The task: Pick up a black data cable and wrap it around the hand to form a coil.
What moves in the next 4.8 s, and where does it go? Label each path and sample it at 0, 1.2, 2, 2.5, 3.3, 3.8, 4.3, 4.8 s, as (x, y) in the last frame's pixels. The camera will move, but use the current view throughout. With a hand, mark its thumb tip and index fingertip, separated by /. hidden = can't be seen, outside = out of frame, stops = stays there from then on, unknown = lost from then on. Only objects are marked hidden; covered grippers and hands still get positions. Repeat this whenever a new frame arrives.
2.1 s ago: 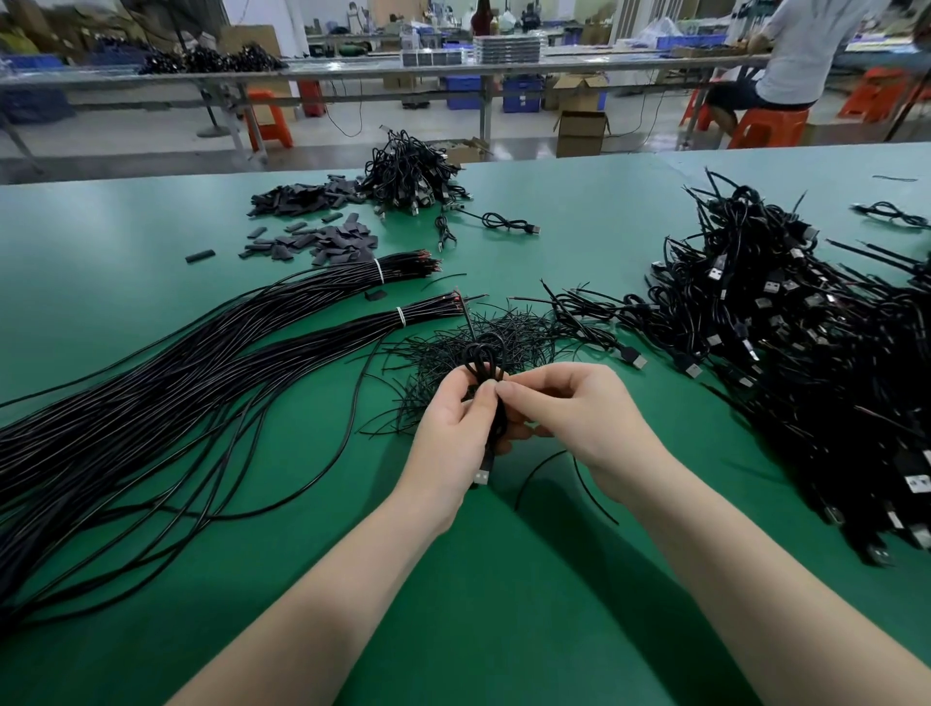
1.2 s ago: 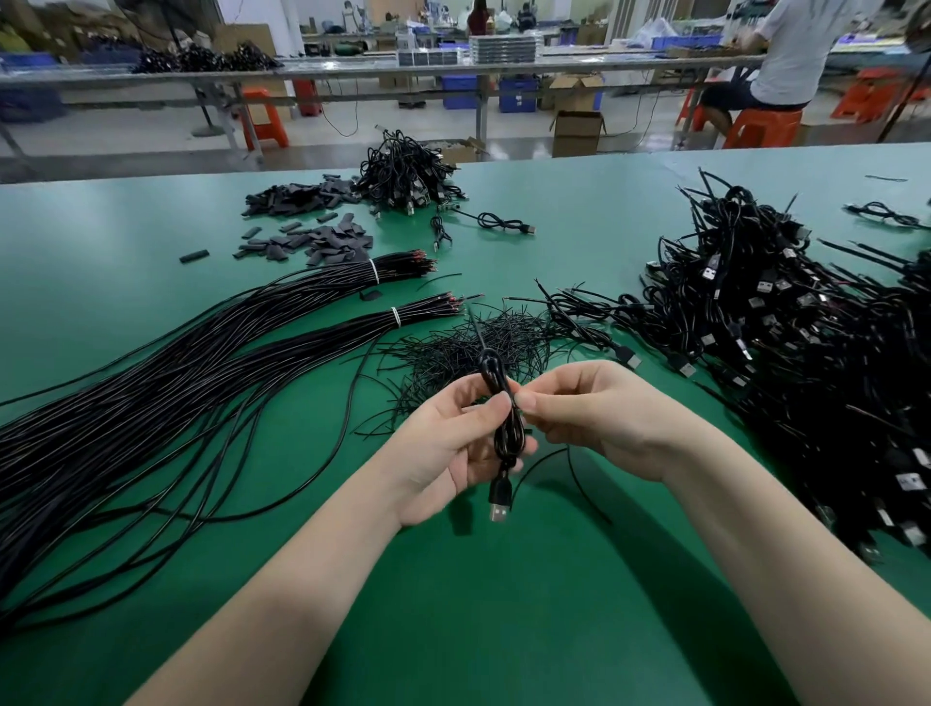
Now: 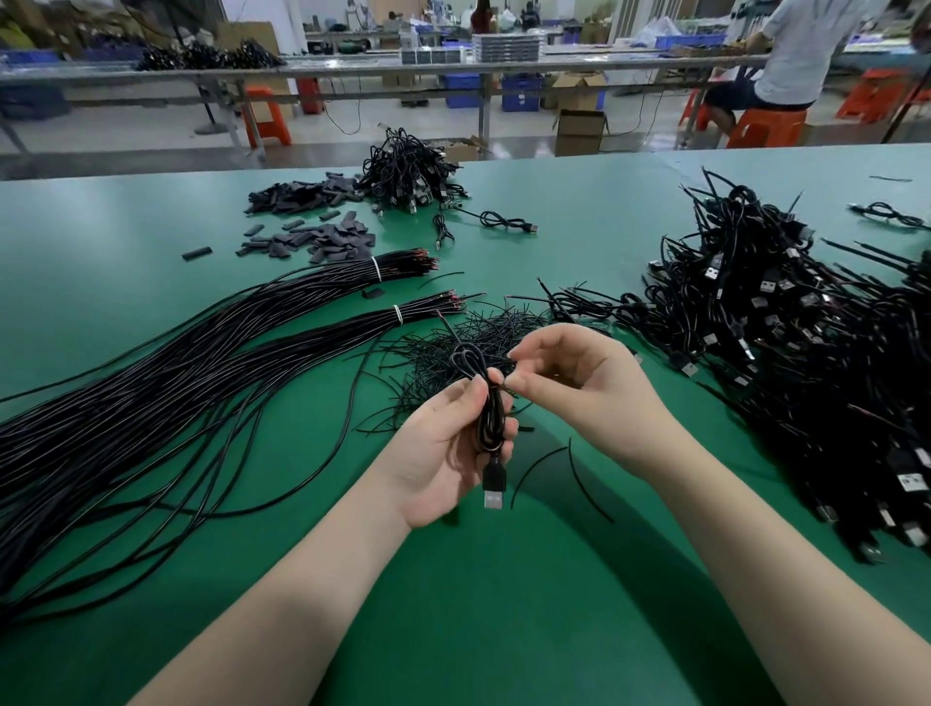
black USB data cable: (487, 408) (474, 402) (485, 400) (489, 395) (477, 412) (491, 421) (508, 417) outside
left hand: (487, 382)/(503, 385) (481, 376)/(495, 385) (495, 380)/(505, 380) (494, 385)/(508, 372) (488, 381)/(495, 383) (493, 382)/(516, 393) (514, 393)/(533, 414) (511, 414)/(533, 400)
right hand: (506, 378)/(511, 363) (498, 378)/(487, 369) (511, 377)/(502, 382) (496, 370)/(500, 394) (505, 381)/(499, 382) (499, 395)/(493, 393) (488, 436)/(476, 389) outside

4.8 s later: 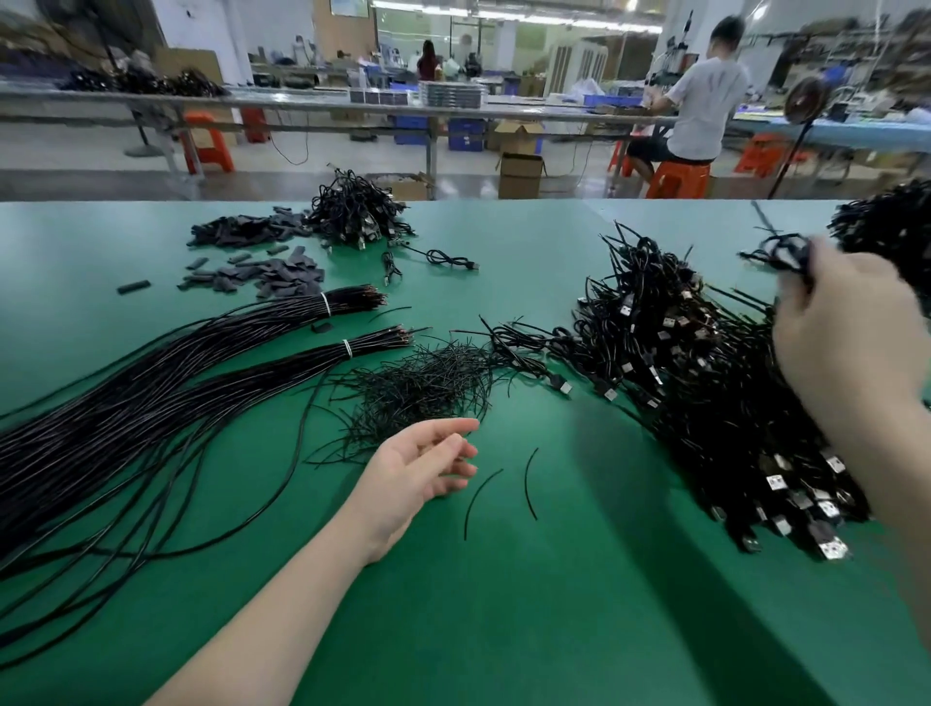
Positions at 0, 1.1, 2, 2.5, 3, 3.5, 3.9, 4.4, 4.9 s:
black USB data cable: hidden hidden (145, 448) (423, 305) (463, 489) (484, 451) (410, 390) (414, 342) (418, 331)
left hand: (454, 441)/(475, 426) (206, 386)/(202, 378) (140, 449)/(137, 431) outside (375, 211)/(432, 237) (422, 273)/(471, 303) (419, 260)/(477, 338) (389, 239)/(482, 261) (403, 254)/(486, 286)
right hand: (793, 273)/(810, 248) (523, 425)/(518, 422) (150, 427)/(165, 383) unknown

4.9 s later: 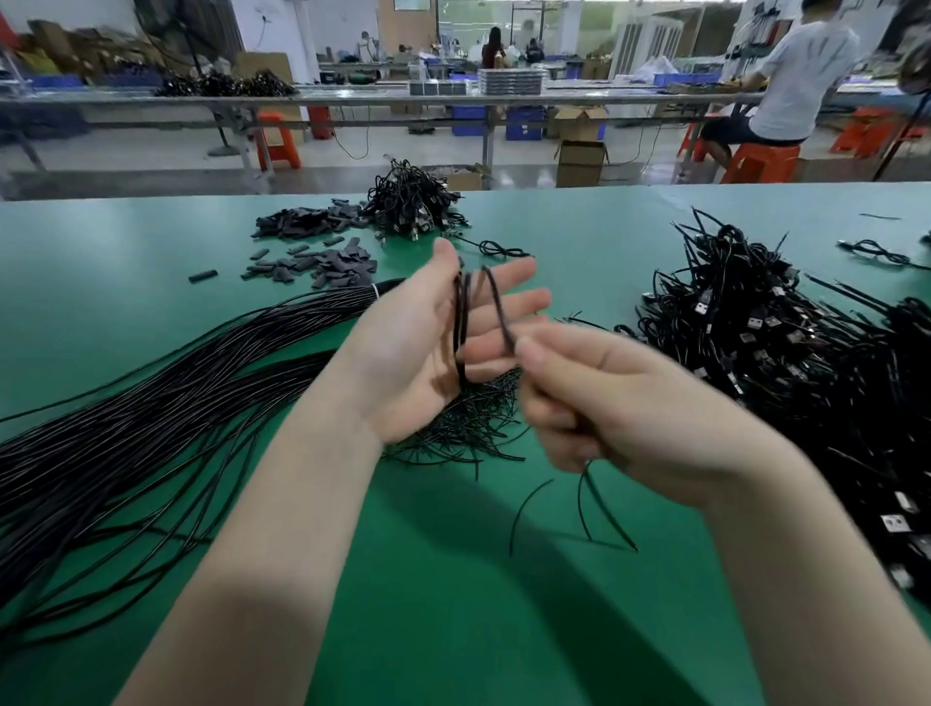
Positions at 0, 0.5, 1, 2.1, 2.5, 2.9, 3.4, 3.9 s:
black USB data cable: (468, 328) (491, 355) (488, 339) (577, 508) (478, 400) (478, 400) (474, 399) (502, 417)
black twist tie: (579, 501) (579, 501) (579, 501) (579, 501) (573, 485) (570, 495) (586, 470) hidden
left hand: (454, 242)/(546, 278) (489, 279)/(541, 345) (462, 240)/(494, 307) (567, 499)/(543, 490) (472, 409)/(474, 444) (478, 406)/(484, 443) (473, 409)/(477, 446) (503, 423)/(479, 460)
right hand: (517, 347)/(489, 379) (559, 303)/(523, 337) (479, 379)/(478, 389) (585, 484)/(586, 542) (571, 483)/(572, 476) (573, 482)/(583, 479) (595, 461)/(596, 461) (554, 411)/(540, 423)

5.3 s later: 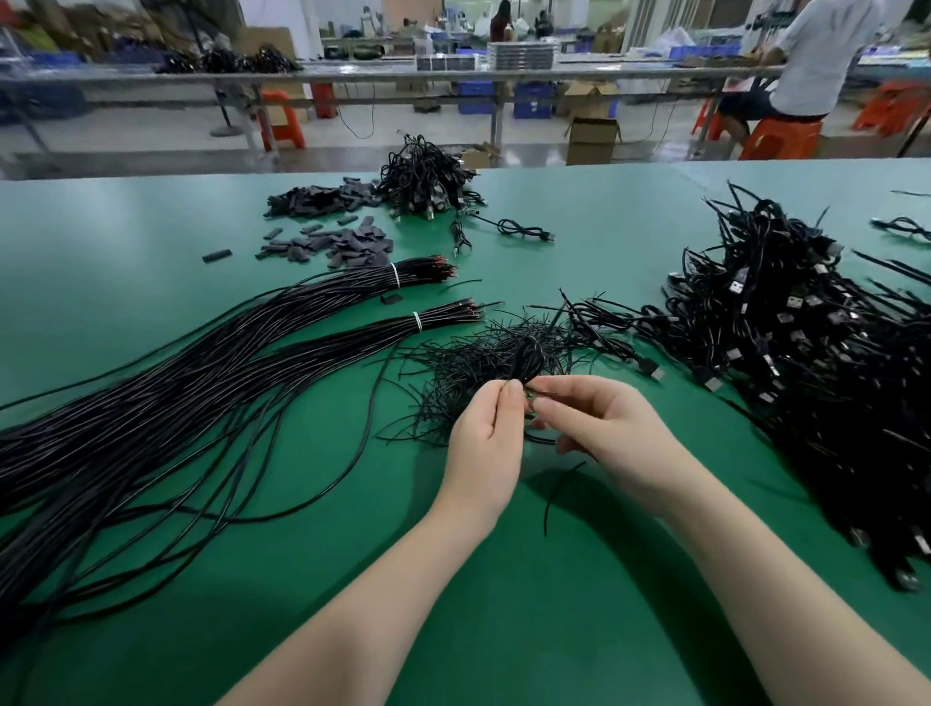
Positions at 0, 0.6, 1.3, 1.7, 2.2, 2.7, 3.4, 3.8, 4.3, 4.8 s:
black USB data cable: (524, 393) (543, 400) (529, 381) (517, 386) (500, 390) (513, 384) (525, 372) (533, 364) (545, 369) (535, 339)
black twist tie: (531, 400) hidden hidden hidden (519, 377) (534, 377) (545, 353) (557, 353) (561, 368) (550, 325)
left hand: (518, 381)/(536, 418) (532, 394)/(544, 427) (550, 377)/(520, 409) (530, 359)/(503, 402) (549, 345)/(532, 390) (536, 366)/(540, 377) (542, 349)/(553, 366) (562, 341)/(564, 341) (569, 372)/(567, 353) (560, 322)/(554, 324)
right hand: (525, 401)/(521, 395) (538, 407)/(541, 409) (537, 397)/(540, 408) (521, 392)/(529, 398) (519, 387)/(523, 384) (532, 380)/(538, 373) (559, 355)/(546, 348) (559, 347)/(569, 324) (564, 370)/(551, 369) (551, 333)/(548, 332)

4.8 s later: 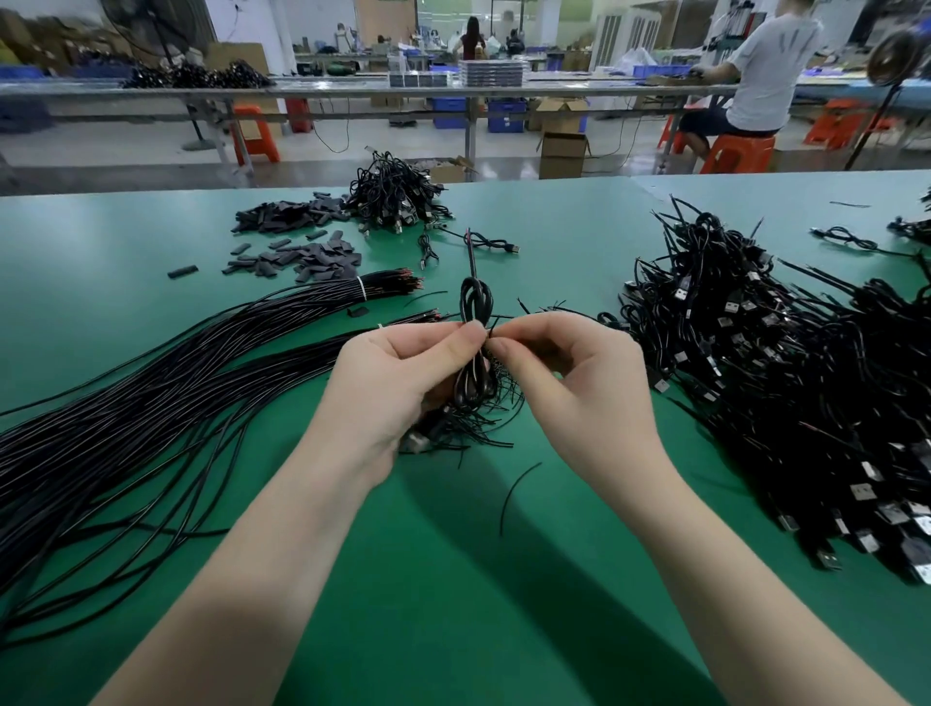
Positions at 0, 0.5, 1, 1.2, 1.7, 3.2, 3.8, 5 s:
black USB data cable: (476, 346) (459, 336) (476, 357) (478, 346) (459, 335) (471, 356) (475, 370) hidden
black twist tie: (489, 333) (477, 330) (486, 351) (494, 338) (472, 331) (480, 353) (482, 361) hidden
left hand: (493, 331)/(494, 333) (470, 325)/(471, 318) (488, 353)/(493, 325) (489, 337)/(490, 330) (468, 329)/(470, 325) (481, 350)/(480, 334) (486, 343)/(511, 370) (268, 380)/(265, 366)
right hand: (494, 341)/(488, 340) (485, 329)/(485, 353) (484, 354)/(482, 355) (486, 347)/(493, 351) (493, 327)/(492, 346) (481, 366)/(473, 372) (483, 365)/(487, 350) (626, 369)/(641, 338)

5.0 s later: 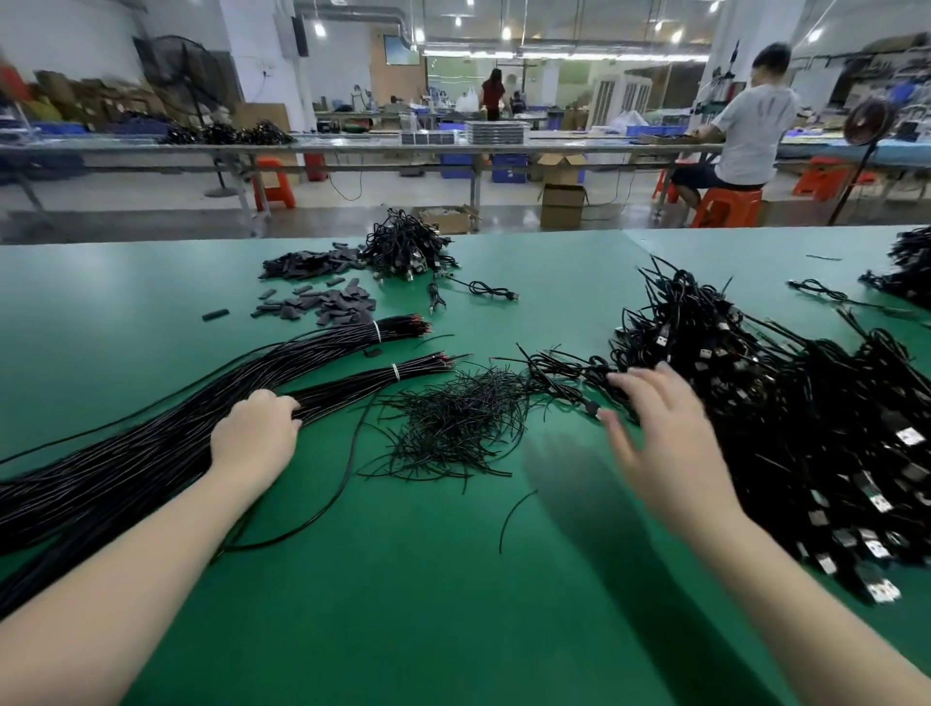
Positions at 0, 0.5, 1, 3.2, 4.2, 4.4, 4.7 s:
black USB data cable: hidden hidden hidden (545, 420) (444, 396) (449, 440) (502, 379)
left hand: (294, 413)/(291, 400) (290, 413)/(273, 402) (271, 390)/(268, 399) (400, 249)/(415, 279) (432, 301)/(486, 328) (460, 326)/(432, 379) (489, 367)/(520, 406)
right hand: (607, 406)/(620, 380) (540, 466)/(542, 458) (542, 465)/(541, 458) (685, 530)/(683, 533) (444, 389)/(433, 422) (450, 442)/(482, 487) (509, 353)/(500, 397)

